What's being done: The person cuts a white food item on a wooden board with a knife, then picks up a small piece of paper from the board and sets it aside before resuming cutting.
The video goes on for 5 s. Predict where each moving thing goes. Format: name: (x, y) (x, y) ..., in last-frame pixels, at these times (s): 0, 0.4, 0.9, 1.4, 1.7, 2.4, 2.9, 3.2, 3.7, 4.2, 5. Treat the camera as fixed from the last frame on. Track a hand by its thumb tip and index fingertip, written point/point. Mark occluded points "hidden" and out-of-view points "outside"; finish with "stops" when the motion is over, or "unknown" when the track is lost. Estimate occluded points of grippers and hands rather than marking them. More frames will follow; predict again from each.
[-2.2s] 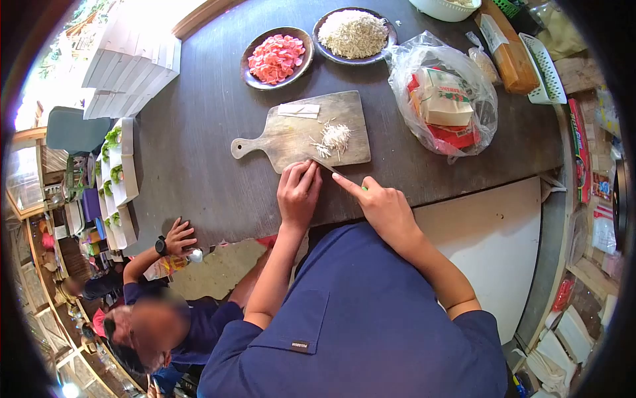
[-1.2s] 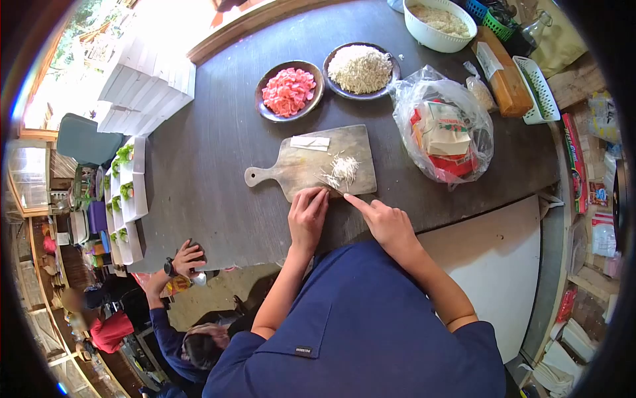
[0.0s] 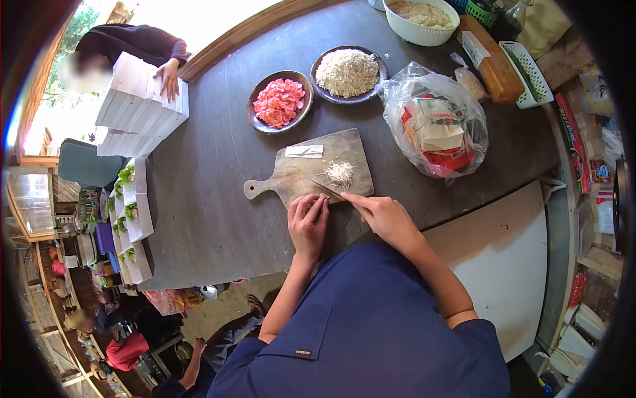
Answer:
green-handled knife: (338, 193) (354, 192) (344, 200) (345, 201) (337, 195) (346, 200) (340, 198) (344, 199) (340, 198) (346, 201) (348, 199)
right hand: (357, 206)/(344, 191) (374, 209)/(361, 195) (365, 217)/(350, 201) (367, 219)/(352, 204) (357, 209)/(344, 195) (367, 217)/(353, 201) (361, 213)/(347, 199) (365, 216)/(352, 201) (358, 212)/(346, 198) (366, 217)/(353, 202) (366, 213)/(355, 198)

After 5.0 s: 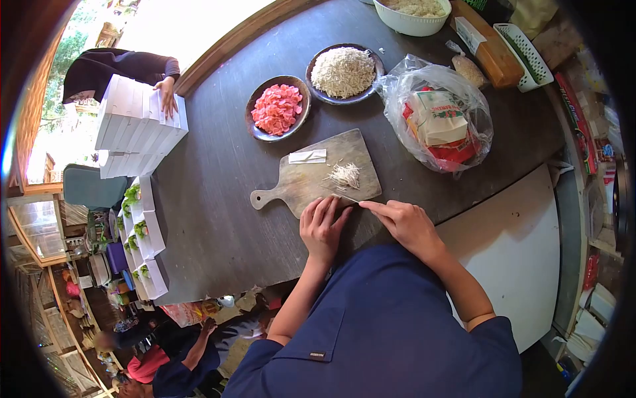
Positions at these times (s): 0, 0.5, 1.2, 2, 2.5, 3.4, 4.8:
green-handled knife: (356, 202) (352, 205) (350, 204) (351, 200) (350, 206) (345, 203) (342, 202)
right hand: (375, 215)/(363, 201) (373, 218)/(360, 205) (370, 215)/(358, 203) (370, 212)/(358, 197) (370, 220)/(357, 205) (365, 215)/(352, 201) (361, 215)/(347, 201)

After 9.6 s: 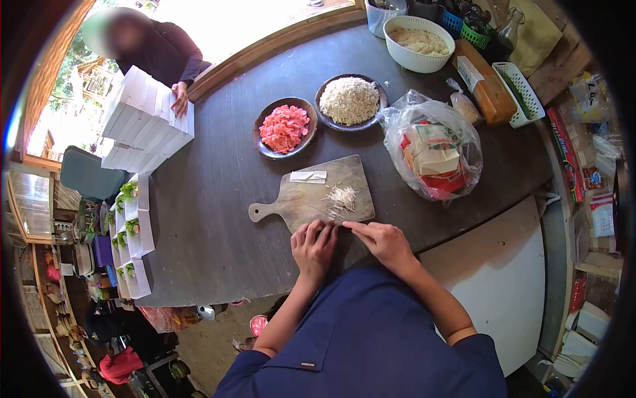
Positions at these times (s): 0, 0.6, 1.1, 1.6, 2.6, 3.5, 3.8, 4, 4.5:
green-handled knife: (341, 223) (347, 228) (348, 228) (349, 228) (358, 228) (363, 211) (351, 223) (361, 214) (364, 223)
thin white food slice: (308, 180) (308, 180) (308, 180) (308, 180) (317, 179) (320, 207) (297, 205) (320, 206) (337, 206)
left hand: (334, 230)/(330, 222) (331, 230)/(329, 224) (330, 228)/(328, 222) (328, 224)/(324, 221) (318, 179)/(317, 163) (318, 209)/(317, 203) (297, 207)/(293, 197) (320, 209)/(318, 201) (338, 220)/(339, 208)
right hand: (357, 234)/(348, 221) (364, 238)/(354, 225) (363, 238)/(355, 227) (364, 239)/(355, 227) (367, 232)/(364, 226) (370, 216)/(374, 222) (356, 225)/(358, 228) (367, 219)/(370, 220) (372, 232)/(376, 229)

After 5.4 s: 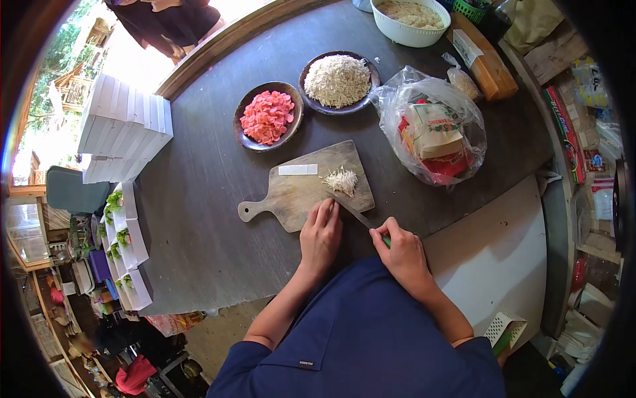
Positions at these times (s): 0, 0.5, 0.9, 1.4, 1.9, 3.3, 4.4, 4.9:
green-handled knife: (365, 221) (363, 223) (360, 222) (362, 213) (358, 218) (352, 202) (355, 211) (346, 203)
right hand: (372, 232)/(382, 233) (370, 235)/(381, 236) (368, 233)/(379, 236) (367, 220)/(379, 222) (364, 230)/(376, 232) (356, 209)/(369, 213) (362, 217)/(376, 221) (353, 209)/(367, 213)

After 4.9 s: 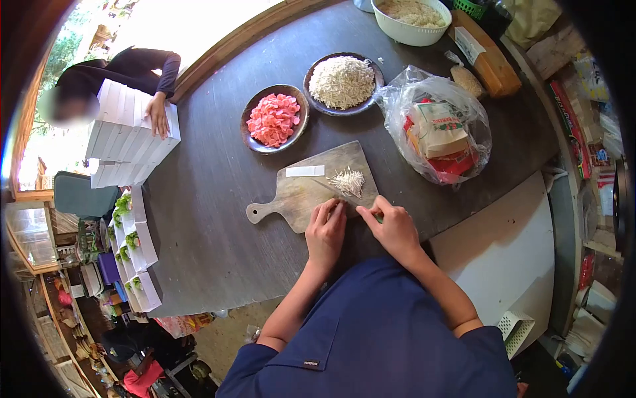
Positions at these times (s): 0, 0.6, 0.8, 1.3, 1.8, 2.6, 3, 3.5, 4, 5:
green-handled knife: (353, 203) (361, 211) (360, 209) (361, 211) (362, 212) (362, 214) (355, 209) (358, 213) (351, 202) (365, 220)
right hand: (360, 209)/(374, 213) (369, 218)/(383, 223) (366, 216)/(380, 220) (367, 218)/(383, 221) (367, 218)/(383, 222) (370, 221)/(383, 223) (362, 215)/(374, 216) (365, 218)/(379, 221) (356, 208)/(373, 212) (369, 226)/(389, 236)

